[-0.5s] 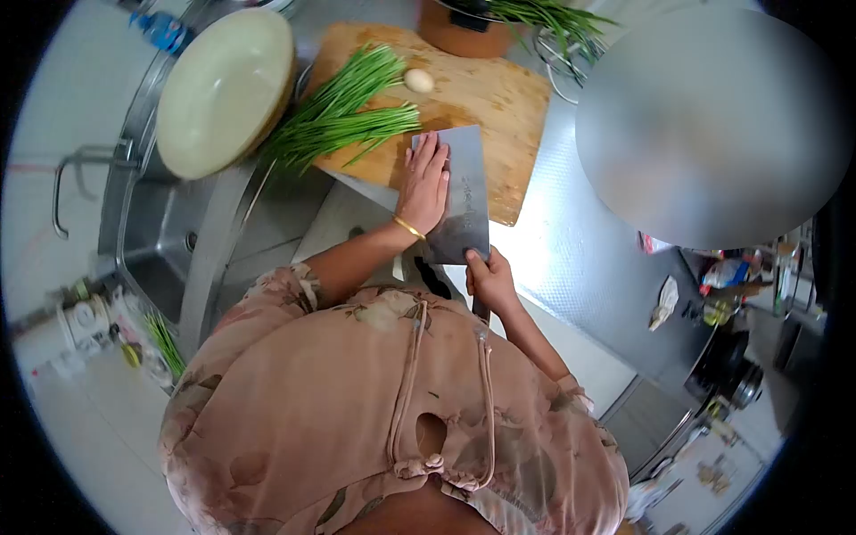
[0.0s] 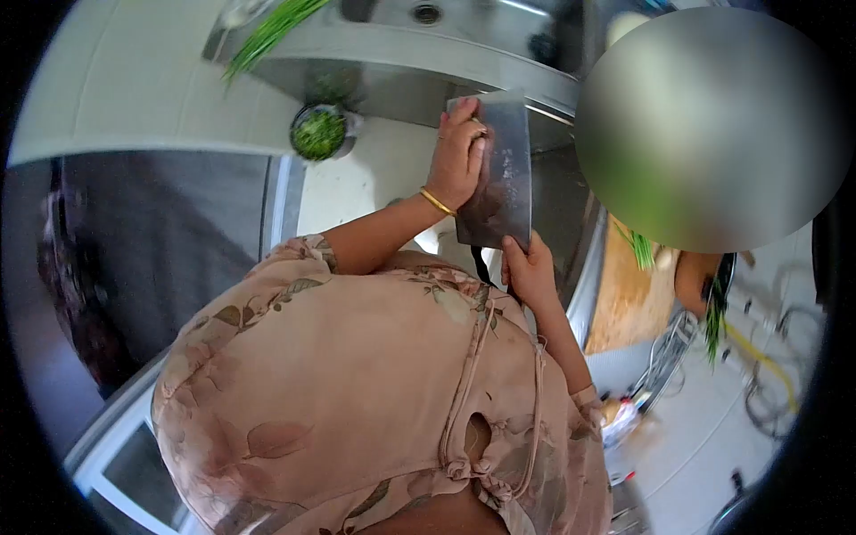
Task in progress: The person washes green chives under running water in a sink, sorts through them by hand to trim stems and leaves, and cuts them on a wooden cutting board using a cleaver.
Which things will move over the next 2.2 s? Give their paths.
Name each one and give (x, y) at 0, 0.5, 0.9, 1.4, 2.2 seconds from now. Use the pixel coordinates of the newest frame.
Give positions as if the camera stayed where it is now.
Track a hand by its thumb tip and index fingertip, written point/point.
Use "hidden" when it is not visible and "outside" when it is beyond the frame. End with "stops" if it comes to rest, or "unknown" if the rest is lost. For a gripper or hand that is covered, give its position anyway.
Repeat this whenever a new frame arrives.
steel cleaver: (498, 177) (296, 119) (505, 178) (635, 341) (615, 328)
pale egg: (663, 257) (663, 257) (663, 257) (663, 257) (673, 274)
left hand: (481, 141)/(483, 130) (258, 112)/(257, 111) (270, 108)/(266, 99) (369, 89)/(357, 86) (595, 205)/(608, 187)
right hand: (506, 239)/(504, 242) (312, 151)/(321, 154) (507, 257)/(515, 268) (598, 355)/(612, 354) (670, 273)/(680, 278)

